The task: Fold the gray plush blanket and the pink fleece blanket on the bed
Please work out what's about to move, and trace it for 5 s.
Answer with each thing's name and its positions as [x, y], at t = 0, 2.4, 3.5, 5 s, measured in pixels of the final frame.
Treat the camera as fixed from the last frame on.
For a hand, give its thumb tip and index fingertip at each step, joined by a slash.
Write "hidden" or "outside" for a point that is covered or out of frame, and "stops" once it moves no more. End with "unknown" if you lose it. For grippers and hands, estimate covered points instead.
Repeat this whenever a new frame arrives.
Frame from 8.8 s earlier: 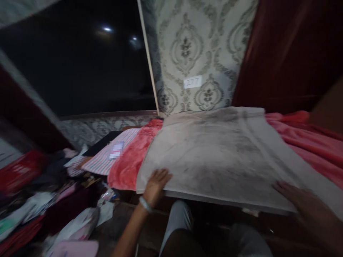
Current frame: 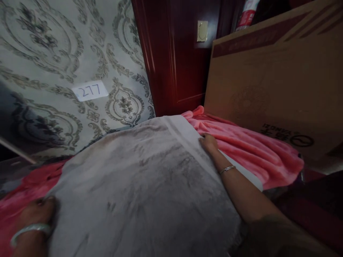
gray plush blanket: [147, 182] [145, 199] [143, 198] [143, 182]
left hand: [57, 197]/[54, 199] [14, 214]/[8, 207] [92, 198]/[88, 202] [83, 197]/[79, 203]
right hand: [201, 138]/[201, 136] [135, 180]/[130, 175] [136, 175]/[134, 176] [173, 155]/[171, 154]

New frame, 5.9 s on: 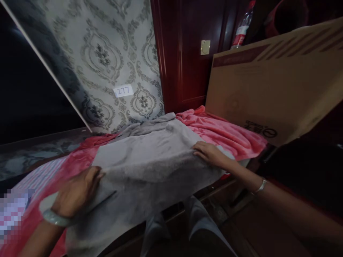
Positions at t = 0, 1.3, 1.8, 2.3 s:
gray plush blanket: [153, 170] [143, 142] [134, 108] [148, 152]
right hand: [193, 152]/[190, 151] [211, 82]/[224, 79] [231, 48]/[241, 56] [188, 86]/[196, 82]

